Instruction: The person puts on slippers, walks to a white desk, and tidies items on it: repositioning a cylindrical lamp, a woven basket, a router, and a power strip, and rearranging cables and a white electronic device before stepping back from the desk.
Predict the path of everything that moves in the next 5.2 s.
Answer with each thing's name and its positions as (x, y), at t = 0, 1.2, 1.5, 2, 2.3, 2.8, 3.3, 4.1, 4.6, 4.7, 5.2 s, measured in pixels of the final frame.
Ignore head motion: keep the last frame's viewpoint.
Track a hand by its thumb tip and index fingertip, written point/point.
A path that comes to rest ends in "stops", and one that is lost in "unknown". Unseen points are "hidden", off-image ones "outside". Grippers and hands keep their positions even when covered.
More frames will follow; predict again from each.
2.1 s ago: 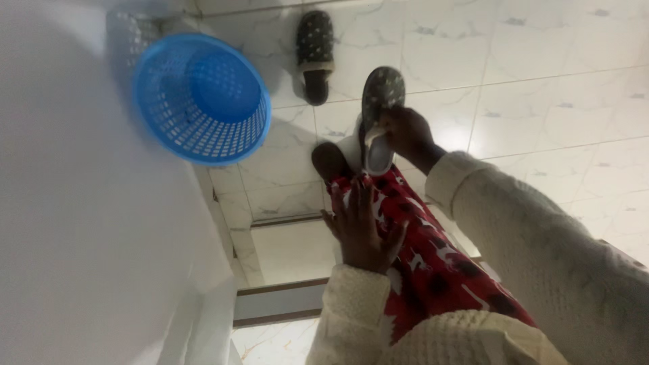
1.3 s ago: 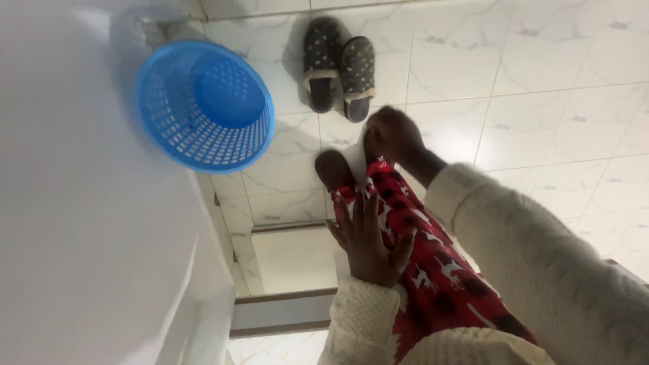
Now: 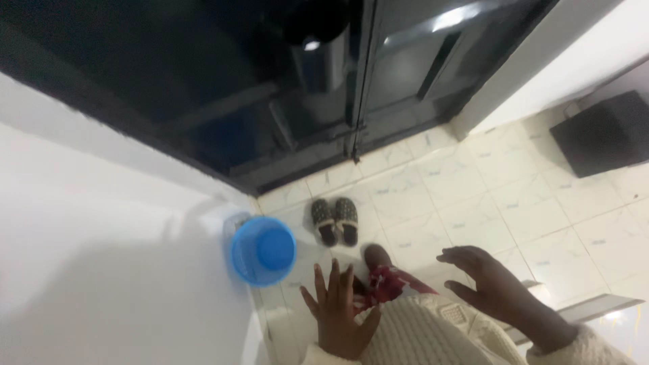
left hand: (377, 305)/(348, 267) (520, 270)/(510, 211) (598, 264)/(593, 207) (639, 230)/outside outside outside outside outside outside outside outside
right hand: (449, 284)/(439, 256) (646, 274)/outside outside outside outside outside outside outside outside outside outside

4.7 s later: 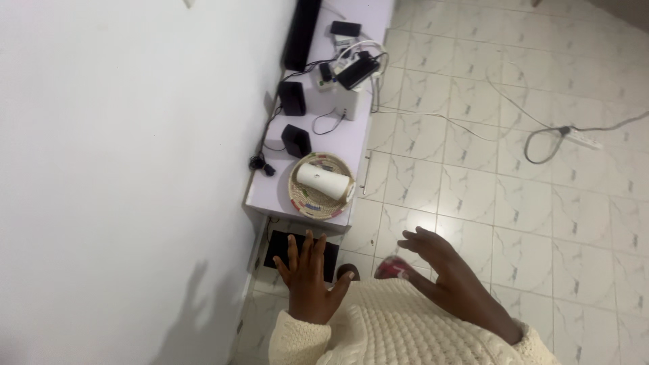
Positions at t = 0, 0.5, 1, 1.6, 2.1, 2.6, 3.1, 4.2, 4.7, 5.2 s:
white cylindrical lamp with tan top: (324, 181) (324, 181) (324, 181) (324, 181) (325, 177) (320, 177) (318, 175) (260, 186) (249, 183) (251, 190)
left hand: (350, 275)/(322, 237) (348, 215)/(313, 197) (375, 179)/(338, 176) (339, 186)/(324, 190) (326, 181)/(316, 185) (305, 186)/(306, 181) (300, 190)/(294, 194) (267, 184)/(237, 184) (257, 180)/(230, 180) (247, 191)/(225, 206)
right hand: (405, 276)/(403, 245) (383, 189)/(369, 166) (385, 148)/(370, 140) (341, 180)/(336, 170) (328, 169)/(331, 172) (325, 168)/(324, 183) (318, 165)/(308, 183) (273, 184)/(260, 174) (256, 184)/(239, 170) (267, 162)/(262, 158)

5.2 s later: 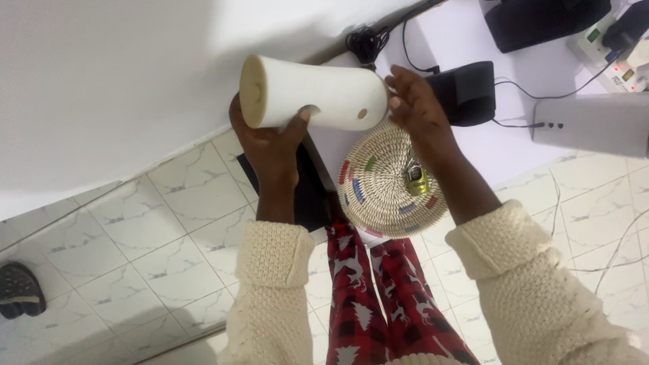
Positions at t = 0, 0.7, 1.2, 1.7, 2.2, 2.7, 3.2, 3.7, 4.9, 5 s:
white cylindrical lamp with tan top: (314, 95) (320, 103) (316, 87) (320, 71) stops
brass padlock: (417, 179) (417, 179) (417, 179) (417, 179) (417, 179) (417, 179) (417, 179) hidden (375, 191) (374, 191)
bunch of keys with nail clipper: hidden hidden (426, 157) (426, 157) (426, 157) (426, 157) (426, 157) (417, 163) (403, 174) (405, 170)
left hand: (307, 111)/(248, 85) (300, 121)/(257, 107) (337, 110)/(290, 67) (333, 97)/(299, 43) (337, 138)/(268, 105) (357, 217)/(335, 197) (356, 224)/(331, 205) (403, 209)/(398, 192) (368, 195)/(367, 175) (369, 194)/(365, 177)
right hand: (393, 101)/(391, 72) (392, 114)/(384, 108) (369, 113)/(354, 103) (348, 115)/(343, 91) (406, 158)/(399, 135) (461, 190)/(471, 165) (449, 196)/(458, 175) (402, 203)/(397, 182) (409, 200)/(404, 180) (403, 202)/(406, 177)

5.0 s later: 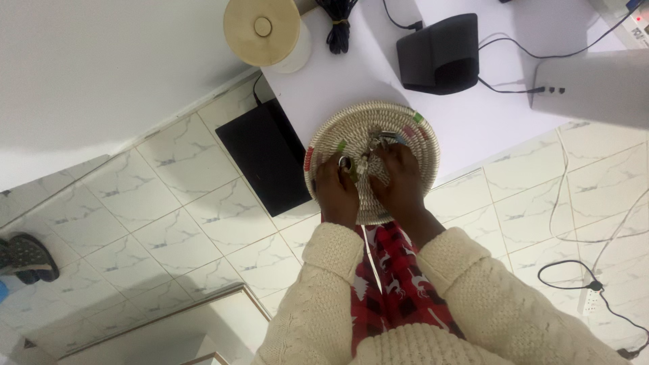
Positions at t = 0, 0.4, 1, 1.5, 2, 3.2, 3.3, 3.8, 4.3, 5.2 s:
bunch of keys with nail clipper: (379, 145) (370, 179) (370, 172) stops
small black speaker: (438, 55) (438, 55) (436, 56) (429, 54) (406, 21) (392, 2) stops
left hand: (342, 170)/(339, 152) (352, 181)/(339, 151) (371, 144)/(336, 115) (371, 81)/(371, 48) (363, 61)/(361, 31) (404, 63)/(371, 17) (459, 81)/(437, 26) (527, 101)/(526, 18) (517, 101)/(510, 17) (476, 102)/(457, 30)
right hand: (378, 179)/(380, 152) (379, 191)/(372, 174) (420, 102)/(450, 8) (422, 87)/(448, 5) (398, 59)/outside (439, 31)/outside outside outside outside outside

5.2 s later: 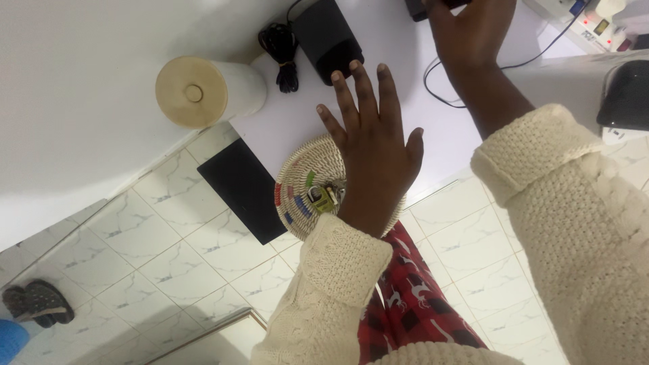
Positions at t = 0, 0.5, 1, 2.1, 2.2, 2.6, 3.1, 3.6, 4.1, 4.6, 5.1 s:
small black speaker: (431, 6) (422, 8) (415, 9) outside stops
black power bank: (626, 95) (626, 95) (626, 95) (626, 95) (626, 95) (626, 95) (618, 106) outside outside (644, 102) (623, 82)
left hand: (418, 131)/(381, 70) (425, 126)/(388, 66) (430, 127)/(392, 68) (472, 239)/(448, 182) (486, 240)/(464, 182) (590, 208)/(558, 153) outside/(619, 93) outside/(639, 101) (646, 144)/(610, 97) (638, 156)/(607, 108) (620, 183)/(587, 138)

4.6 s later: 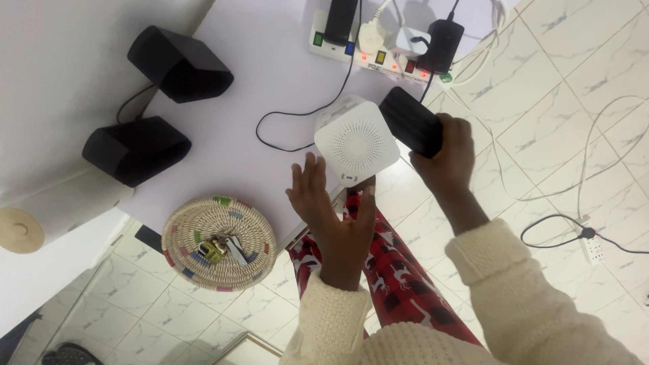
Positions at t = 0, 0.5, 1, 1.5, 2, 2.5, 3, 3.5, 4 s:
black power bank: (413, 122) (393, 107) (391, 110) (369, 104) stops
white tower router: (355, 140) (355, 140) (355, 140) (355, 140) (353, 140) (344, 135) (316, 109) (270, 39) outside
left hand: (367, 191)/(320, 162) (375, 211)/(331, 182) (372, 209)/(328, 181) (374, 204)/(323, 177) (369, 201)/(321, 168) (358, 203)/(328, 153) (330, 157)/(306, 106) (251, 82)/(230, 13) outside
right hand: (417, 154)/(437, 119) (394, 127)/(418, 108) (384, 137)/(428, 104) (406, 152)/(446, 109) (368, 175)/(383, 121) (373, 160)/(401, 110) (360, 150)/(382, 119) (293, 72)/(317, 43) (262, 5)/outside

